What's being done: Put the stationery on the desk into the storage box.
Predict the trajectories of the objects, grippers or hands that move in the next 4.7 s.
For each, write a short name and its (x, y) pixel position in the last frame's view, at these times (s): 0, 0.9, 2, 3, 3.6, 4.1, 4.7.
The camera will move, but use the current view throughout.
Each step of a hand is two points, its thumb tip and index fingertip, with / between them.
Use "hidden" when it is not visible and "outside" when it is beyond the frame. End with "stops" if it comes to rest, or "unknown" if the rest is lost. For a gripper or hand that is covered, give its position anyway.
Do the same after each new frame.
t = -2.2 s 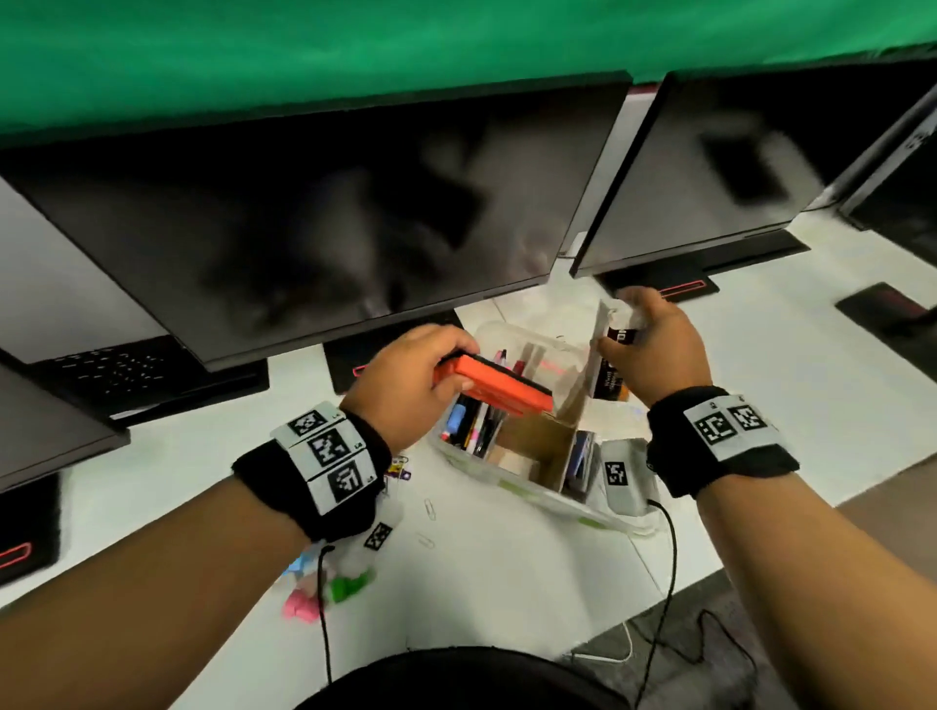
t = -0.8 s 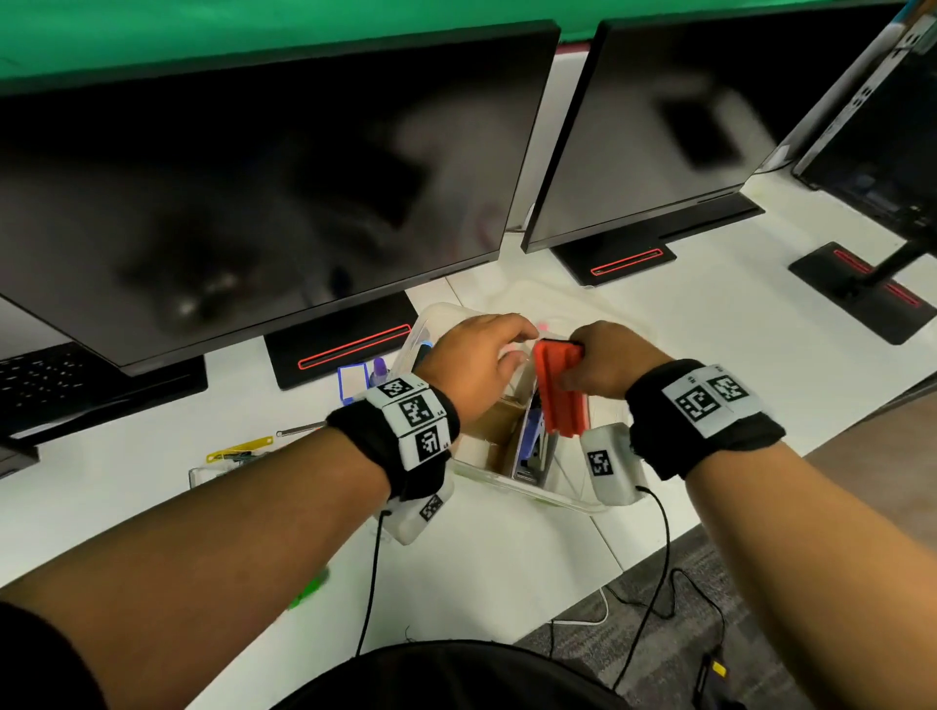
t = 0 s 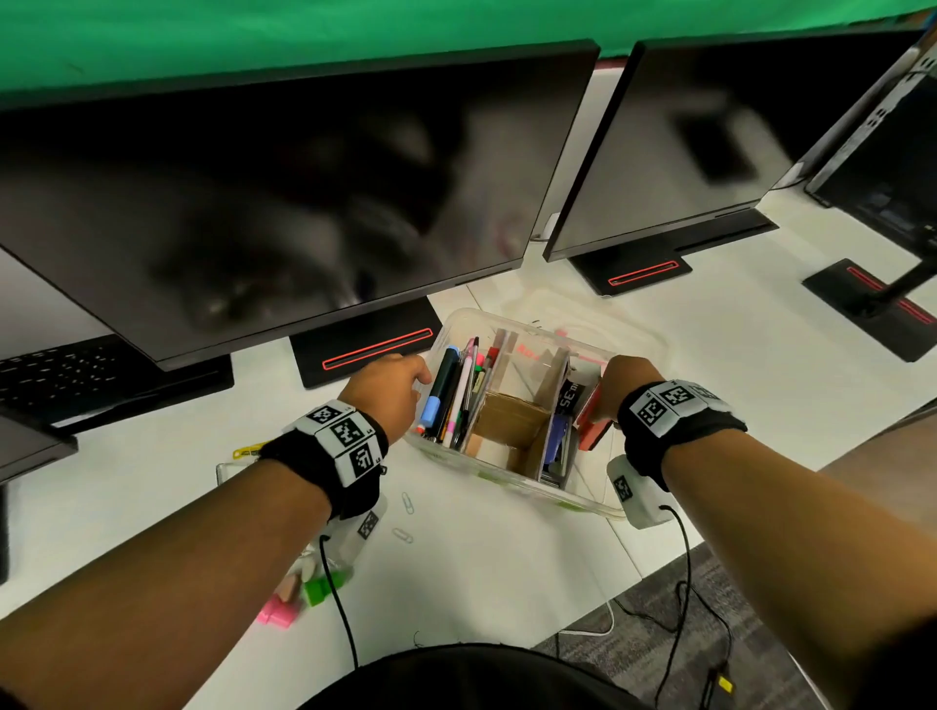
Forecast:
white glue bottle with orange cap: hidden (322, 439) (322, 439) (332, 459) (360, 440) (583, 400) hidden
purple-capped glue stick: (403, 369) (403, 369) hidden (357, 539) (360, 536) (365, 529) (424, 488)
left hand: (413, 384)/(427, 373) (279, 433)/(299, 424) (324, 446)/(326, 439) (324, 434)/(334, 421) (348, 429)/(354, 405) (373, 548)/(394, 519) (426, 467)/(434, 466)
right hand: (582, 423)/(606, 414) (341, 420)/(358, 393) (363, 410)/(380, 393) (365, 532)/(368, 522) (347, 456)/(361, 435) (571, 377)/(589, 376) (575, 437)/(596, 424)

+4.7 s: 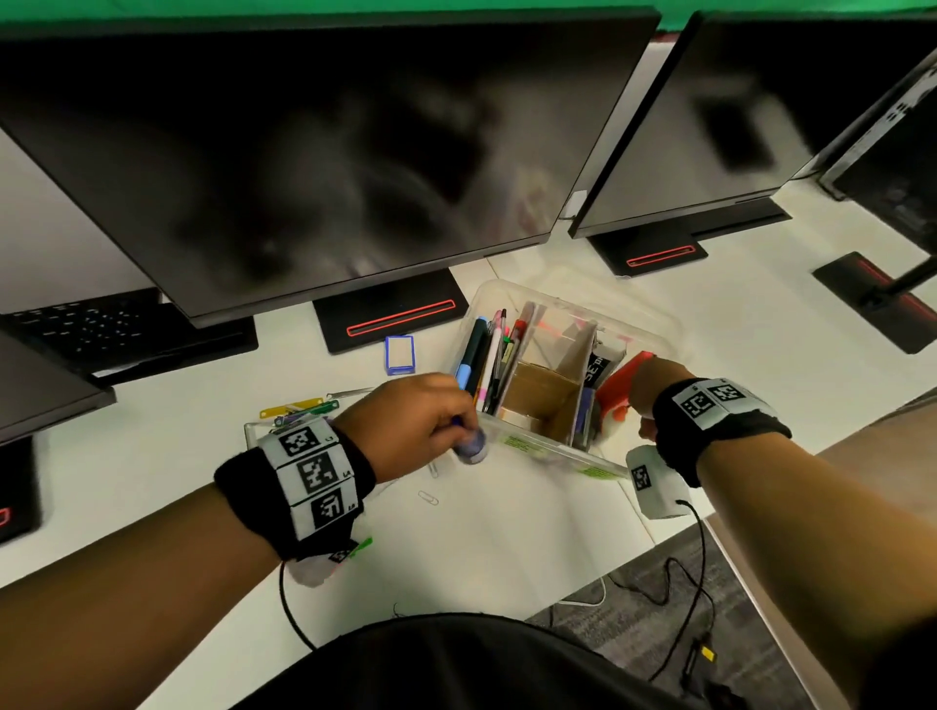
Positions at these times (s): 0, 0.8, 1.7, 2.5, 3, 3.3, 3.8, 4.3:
purple-capped glue stick: (470, 447) (617, 429) hidden hidden (620, 446) stops
small blue staple box: (400, 353) (400, 353) (400, 353) (403, 341) (402, 380) (392, 394) (364, 375) (564, 365)
small purple plastic cap: hidden hidden hidden (244, 503) (244, 496) (249, 498) (253, 458) (346, 437)
left hand: (470, 428)/(476, 427) (492, 404)/(497, 405) (336, 396)/(348, 393) (234, 503)/(252, 488) (237, 496)/(251, 483) (246, 509)/(249, 489) (247, 463)/(263, 441) (351, 447)/(360, 433)
right hand: (602, 409)/(620, 398) (628, 433)/(624, 423) (459, 395)/(462, 400) (378, 374)/(371, 337) (382, 419)/(380, 388) (397, 408)/(393, 379) (374, 381)/(357, 348) (575, 350)/(579, 358)

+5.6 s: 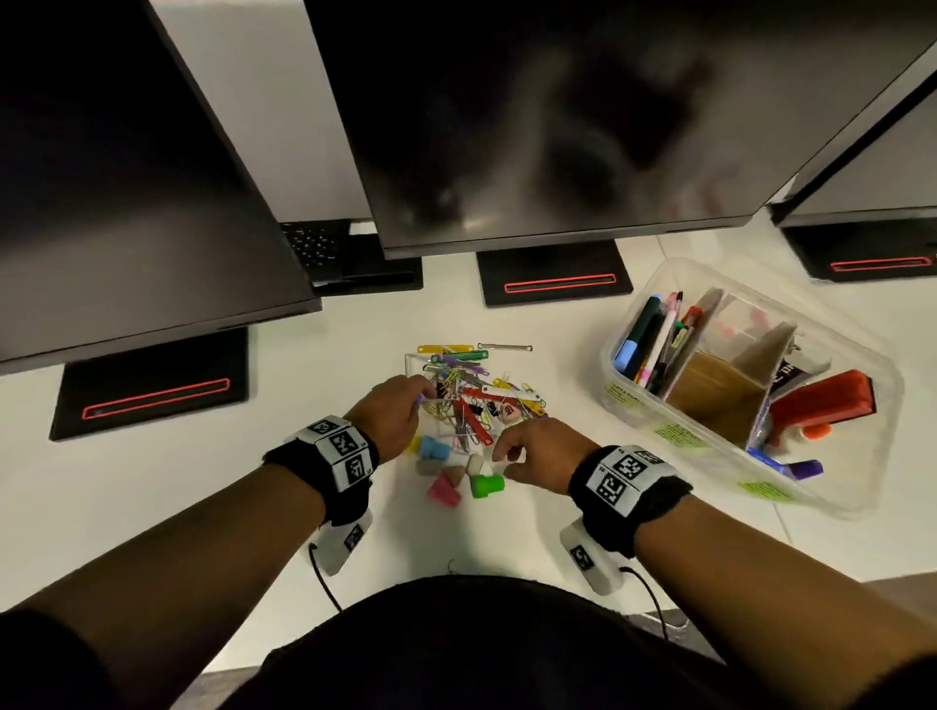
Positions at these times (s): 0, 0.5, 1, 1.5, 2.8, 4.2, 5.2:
small purple plastic cap: (423, 398) (416, 399) (409, 400) (401, 401) (700, 374) hidden hidden
small yellow plastic cap: (414, 444) (420, 443) (415, 437) (412, 410) (698, 388) hidden hidden
small green plastic cap: (488, 485) (487, 476) hidden hidden (725, 390) hidden hidden
small pink plastic cap: (444, 492) (444, 492) (444, 492) (444, 492) hidden (445, 504) (423, 472)
left hand: (413, 402)/(431, 393) (427, 459)/(438, 422) (414, 434)/(421, 422) (410, 406)/(413, 391) (714, 392)/(711, 370) (447, 502)/(459, 490) (431, 478)/(433, 457)
right hand: (506, 472)/(493, 459) (484, 483)/(473, 463) (476, 454)/(474, 449) (447, 449)/(446, 434) (706, 404)/(718, 385) (477, 468)/(455, 452) (449, 485)/(450, 465)

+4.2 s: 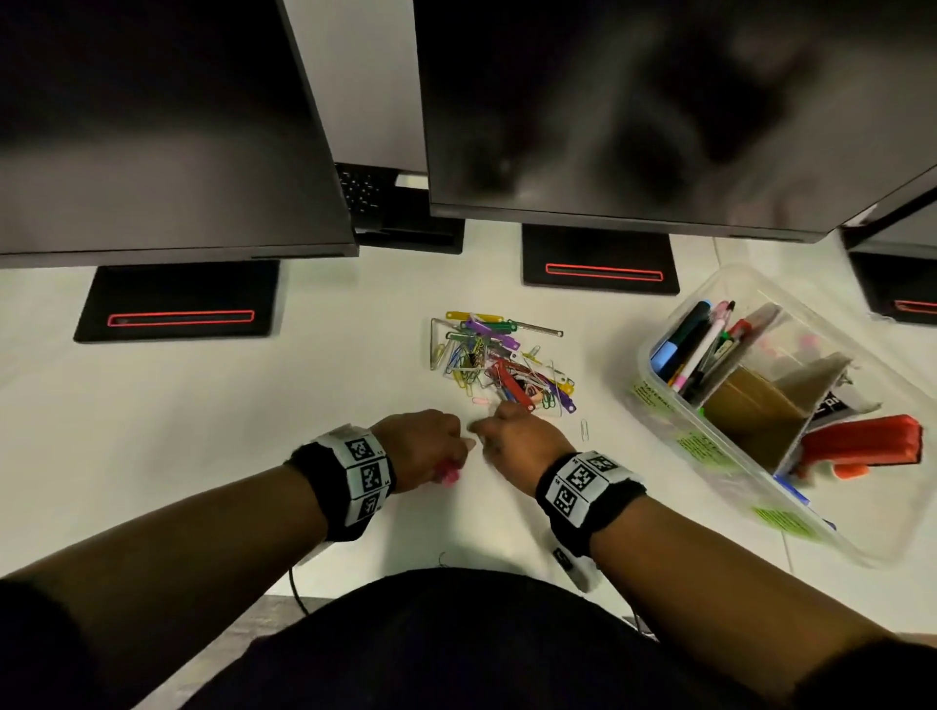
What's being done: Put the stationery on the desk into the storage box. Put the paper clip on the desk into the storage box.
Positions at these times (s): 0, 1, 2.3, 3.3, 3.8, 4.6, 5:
small pink plastic cap: (449, 473) (432, 438) hidden hidden hidden hidden hidden
red paper fastener: (511, 385) (511, 385) hidden (484, 416) (455, 418) (479, 421) (479, 421)
left hand: (453, 471)/(466, 462) (439, 445)/(444, 425) (715, 413)/(742, 360) (441, 405)/(478, 382) (413, 406)/(441, 398) (452, 399)/(476, 394) (450, 390)/(467, 390)
right hand: (488, 443)/(468, 424) (457, 455)/(461, 436) (776, 412)/(757, 392) (530, 439)/(492, 407) (510, 426)/(504, 406) (689, 352)/(676, 341) (690, 384)/(690, 408)

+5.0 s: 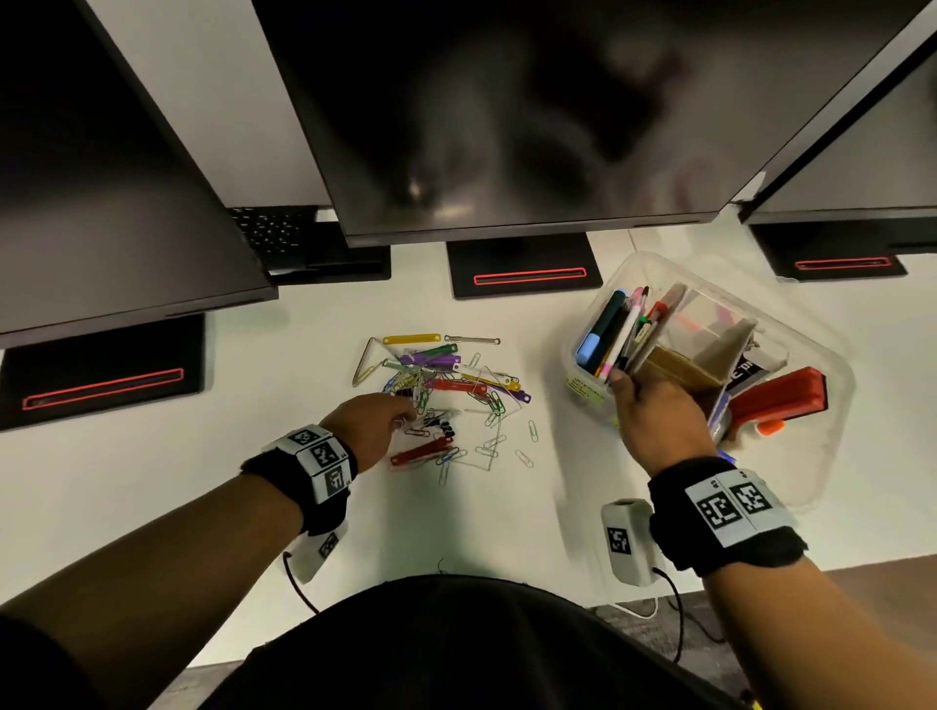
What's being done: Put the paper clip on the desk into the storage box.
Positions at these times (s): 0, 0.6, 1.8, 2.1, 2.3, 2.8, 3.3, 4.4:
clear plastic storage box: (707, 381) (669, 357) stops
red paper fastener: (419, 452) (419, 452) (390, 402) (369, 390) (365, 382) (390, 355) (365, 321) (423, 307)
bunch of yellow, white and red paper fasteners: (488, 384) (488, 384) (488, 384) (461, 380) (474, 375) (473, 382) (464, 369) (490, 325)
left hand: (395, 415)/(413, 412) (378, 421)/(402, 408) (381, 410)/(383, 404) (363, 405)/(375, 403) (359, 396)/(374, 385) (386, 371)/(397, 369) (360, 336)/(362, 344) (417, 325)/(417, 325)
right hand: (614, 371)/(622, 392) (580, 352)/(587, 359) (495, 379)/(483, 355) (485, 388)/(480, 371) (481, 380)/(482, 374) (483, 380)/(489, 397) (468, 374)/(472, 375) (475, 352)/(476, 360)

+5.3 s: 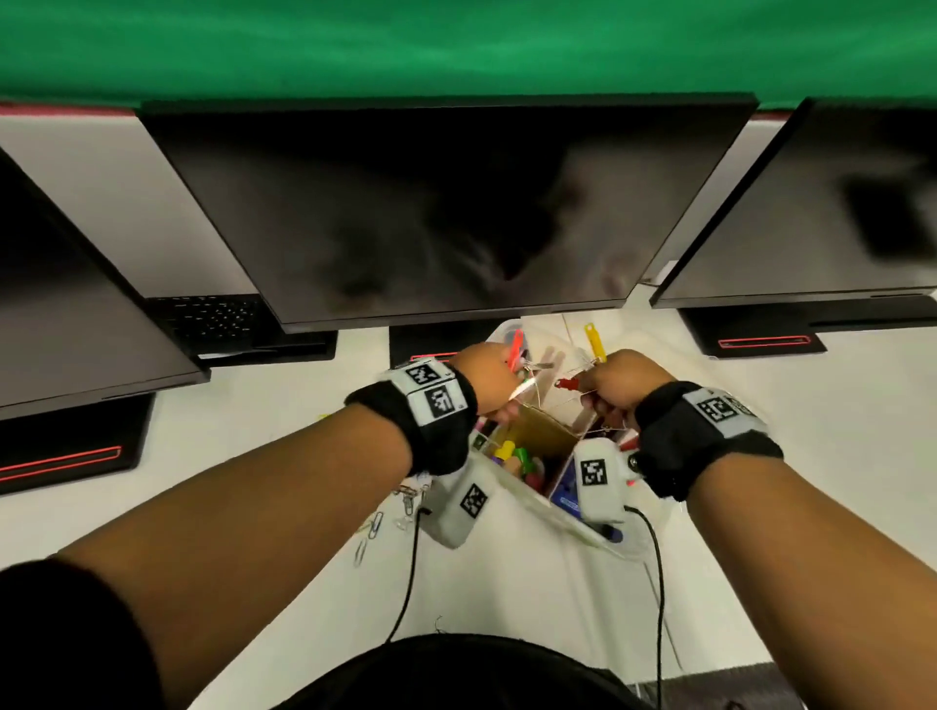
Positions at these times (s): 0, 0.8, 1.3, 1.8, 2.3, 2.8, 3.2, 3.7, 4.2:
purple paper fastener: (431, 496) (431, 496) (431, 496) (431, 496) (431, 496) (431, 496) (420, 471) (408, 442) (389, 411)
purple paper fastener: (356, 435) (356, 435) (356, 435) (356, 435) (356, 435) (356, 435) (356, 435) (356, 435) (320, 403)
green paper fastener: (364, 427) (364, 427) (364, 427) (364, 427) (364, 427) (364, 427) (364, 427) (364, 427) (331, 402)
right hand: (579, 388)/(585, 401) (592, 396)/(593, 403) (580, 366)/(579, 366) (577, 433)/(586, 422) (552, 376)/(567, 377) (384, 443)/(393, 454) (415, 480)/(425, 459) (401, 447)/(403, 443) (386, 415)/(391, 414)

